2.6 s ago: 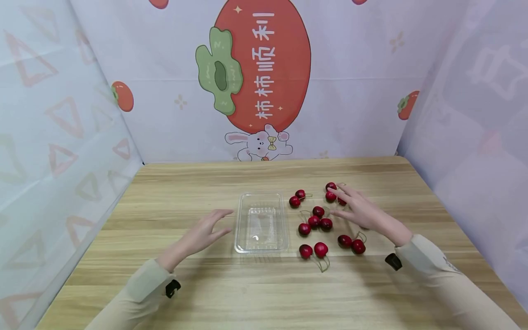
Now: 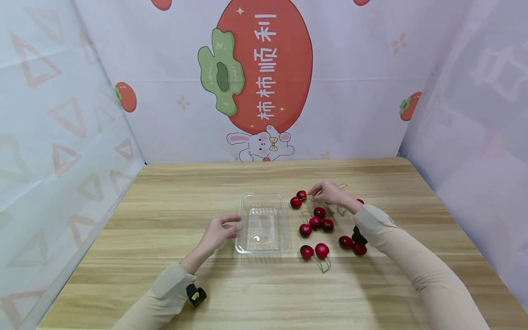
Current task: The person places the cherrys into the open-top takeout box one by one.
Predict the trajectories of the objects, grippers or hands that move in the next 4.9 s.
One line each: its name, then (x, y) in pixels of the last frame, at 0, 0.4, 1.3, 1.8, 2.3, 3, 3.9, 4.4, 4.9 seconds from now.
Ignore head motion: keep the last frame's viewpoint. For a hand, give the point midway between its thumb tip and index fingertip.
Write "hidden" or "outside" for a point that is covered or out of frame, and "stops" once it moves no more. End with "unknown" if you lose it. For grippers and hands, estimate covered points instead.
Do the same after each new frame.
pair of red cherries: (299, 199) (298, 199) (298, 195) (297, 191) (293, 188) (283, 190) (275, 201) (272, 203) (270, 206)
right hand: (311, 198) (311, 199) (309, 193) (309, 190) (305, 186) (295, 188) (286, 195) (282, 197) (278, 200)

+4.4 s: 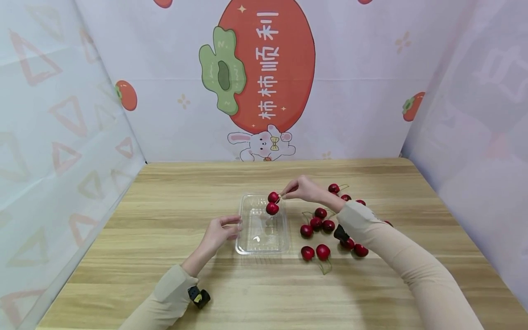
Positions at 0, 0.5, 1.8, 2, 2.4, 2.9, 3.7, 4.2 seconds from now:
right hand: (283, 198) (279, 200) (278, 205) (278, 204) (278, 203) (287, 196) (298, 206) (303, 210)

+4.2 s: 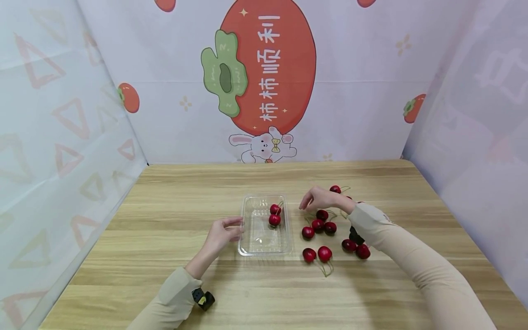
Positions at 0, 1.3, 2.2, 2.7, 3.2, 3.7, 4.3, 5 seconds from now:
pair of red cherries: (313, 229) (313, 229) (313, 231) (312, 231) (309, 226) (306, 221) (299, 217) (287, 211)
right hand: (304, 211) (306, 216) (308, 215) (309, 215) (310, 211) (308, 207) (304, 202) (294, 197)

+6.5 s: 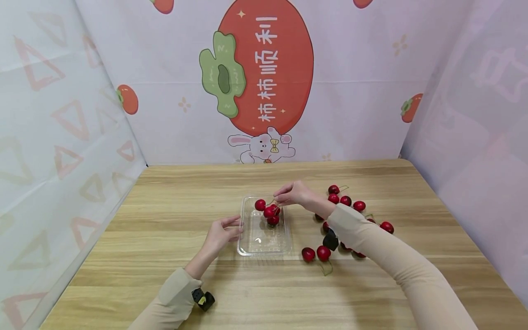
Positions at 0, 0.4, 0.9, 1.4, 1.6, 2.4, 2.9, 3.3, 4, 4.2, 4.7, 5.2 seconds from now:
right hand: (276, 199) (275, 201) (273, 205) (273, 205) (273, 206) (274, 202) (286, 192) (302, 185) (323, 180) (328, 179) (338, 179) (344, 181)

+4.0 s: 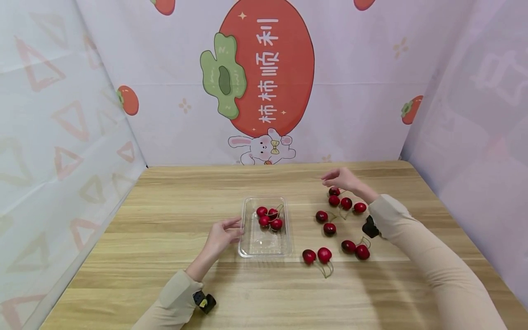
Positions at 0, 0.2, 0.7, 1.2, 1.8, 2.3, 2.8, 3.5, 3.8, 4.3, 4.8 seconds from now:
right hand: (324, 182) (329, 181) (339, 181) (345, 183) (348, 185) (349, 187) (349, 188) (349, 186) (347, 184) (344, 182) (340, 181)

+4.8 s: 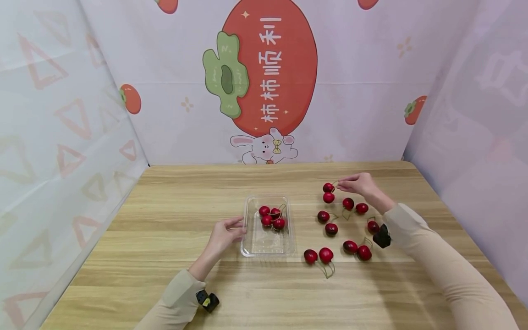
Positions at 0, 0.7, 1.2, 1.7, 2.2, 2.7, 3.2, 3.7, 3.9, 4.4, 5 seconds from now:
pair of red cherries: (328, 192) (320, 191) (313, 192) (306, 191) (296, 192) (284, 194) (274, 198) (266, 203) (264, 205) (259, 206) (256, 211)
right hand: (342, 181) (335, 180) (327, 180) (321, 179) (310, 179) (296, 182) (285, 186) (277, 191) (275, 192) (268, 194) (263, 198)

